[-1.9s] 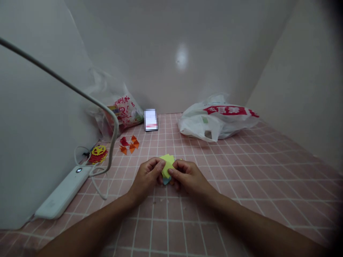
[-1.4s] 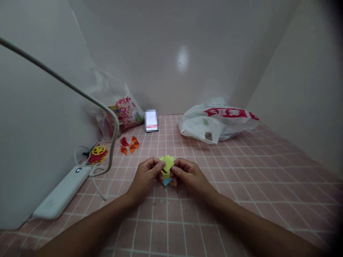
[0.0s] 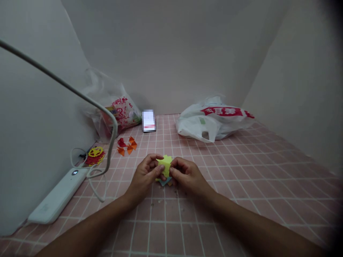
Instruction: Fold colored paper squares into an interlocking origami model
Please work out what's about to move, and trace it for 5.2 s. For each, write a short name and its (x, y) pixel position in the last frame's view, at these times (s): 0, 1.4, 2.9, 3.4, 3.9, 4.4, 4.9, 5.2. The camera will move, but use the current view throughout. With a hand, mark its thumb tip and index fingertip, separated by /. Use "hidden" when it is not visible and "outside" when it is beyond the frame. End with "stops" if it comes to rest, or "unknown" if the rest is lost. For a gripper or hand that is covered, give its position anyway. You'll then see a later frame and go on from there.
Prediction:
left hand: (166, 167)/(163, 160) (164, 166)/(166, 171) (165, 167)/(167, 171) (163, 166)/(166, 170) (163, 165)/(165, 170) (164, 167)/(167, 171) stops

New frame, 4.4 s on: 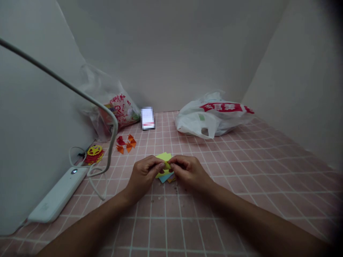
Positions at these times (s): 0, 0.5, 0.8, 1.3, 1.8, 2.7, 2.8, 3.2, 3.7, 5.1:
left hand: (164, 164)/(167, 168) (165, 165)/(167, 169) (165, 167)/(168, 169) (164, 166)/(167, 168) (165, 167)/(168, 169) (163, 164)/(162, 169) (161, 162)/(161, 167) (160, 162)/(159, 165) (162, 165)/(159, 164) (163, 163)/(161, 167)
right hand: (173, 166)/(167, 170) (174, 167)/(168, 168) (171, 167)/(169, 171) (171, 166)/(169, 170) (171, 167)/(170, 172) (168, 167)/(169, 171) stops

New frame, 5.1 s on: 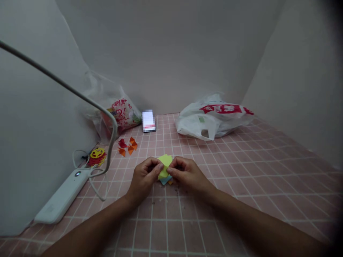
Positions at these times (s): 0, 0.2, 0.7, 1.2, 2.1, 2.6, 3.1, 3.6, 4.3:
left hand: (163, 165)/(161, 169) (165, 166)/(163, 169) (166, 166)/(163, 173) (169, 169)/(165, 171) (169, 170)/(165, 173) (170, 171)/(165, 177) (164, 164)/(163, 172) (161, 161)/(162, 168) (165, 166)/(163, 170)
right hand: (166, 169)/(172, 172) (166, 169)/(172, 173) (164, 169)/(171, 175) (164, 168)/(172, 176) (165, 168)/(171, 171) (169, 162)/(173, 174) (168, 163)/(173, 172) (168, 165)/(172, 171) (165, 170)/(171, 174)

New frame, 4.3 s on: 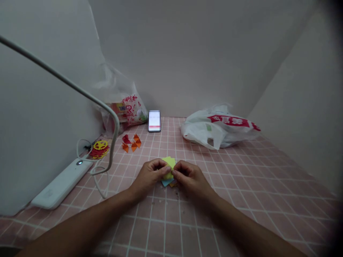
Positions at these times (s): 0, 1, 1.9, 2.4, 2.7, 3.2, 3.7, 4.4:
left hand: (171, 168)/(168, 171) (169, 166)/(166, 169) (173, 169)/(169, 172) (168, 166)/(166, 176) (168, 163)/(166, 171) (173, 169)/(166, 176) (172, 167)/(169, 171) (170, 163)/(167, 164)
right hand: (171, 171)/(175, 176) (169, 174)/(175, 181) (169, 172)/(173, 180) (167, 174)/(170, 181) (168, 174)/(172, 181) (172, 168)/(176, 178) (174, 165)/(175, 174) (173, 167)/(171, 170)

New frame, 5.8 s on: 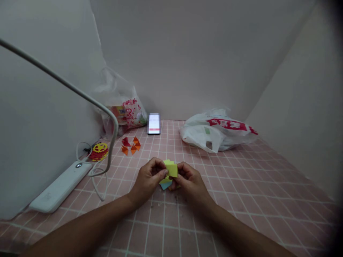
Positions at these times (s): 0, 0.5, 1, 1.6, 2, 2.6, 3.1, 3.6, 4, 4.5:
left hand: (169, 171)/(164, 169) (168, 171)/(165, 165) (168, 172)/(164, 168) (168, 172)/(164, 168) (169, 172)/(167, 169) (167, 174)/(168, 177) stops

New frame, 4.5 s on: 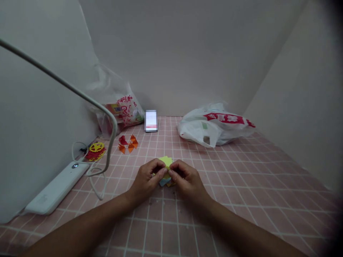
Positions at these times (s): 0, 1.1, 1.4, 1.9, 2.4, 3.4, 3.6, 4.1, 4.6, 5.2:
left hand: (166, 169)/(166, 172) (164, 168)/(162, 169) (166, 167)/(164, 166) (165, 166)/(163, 167) (165, 167)/(164, 167) (165, 167)/(164, 169) (165, 167)/(164, 168) (165, 167)/(161, 164) (166, 167)/(165, 167) (167, 168)/(166, 167)
right hand: (169, 171)/(169, 175) (168, 172)/(170, 172) (170, 171)/(171, 175) (170, 169)/(174, 166) (169, 169)/(171, 170) stops

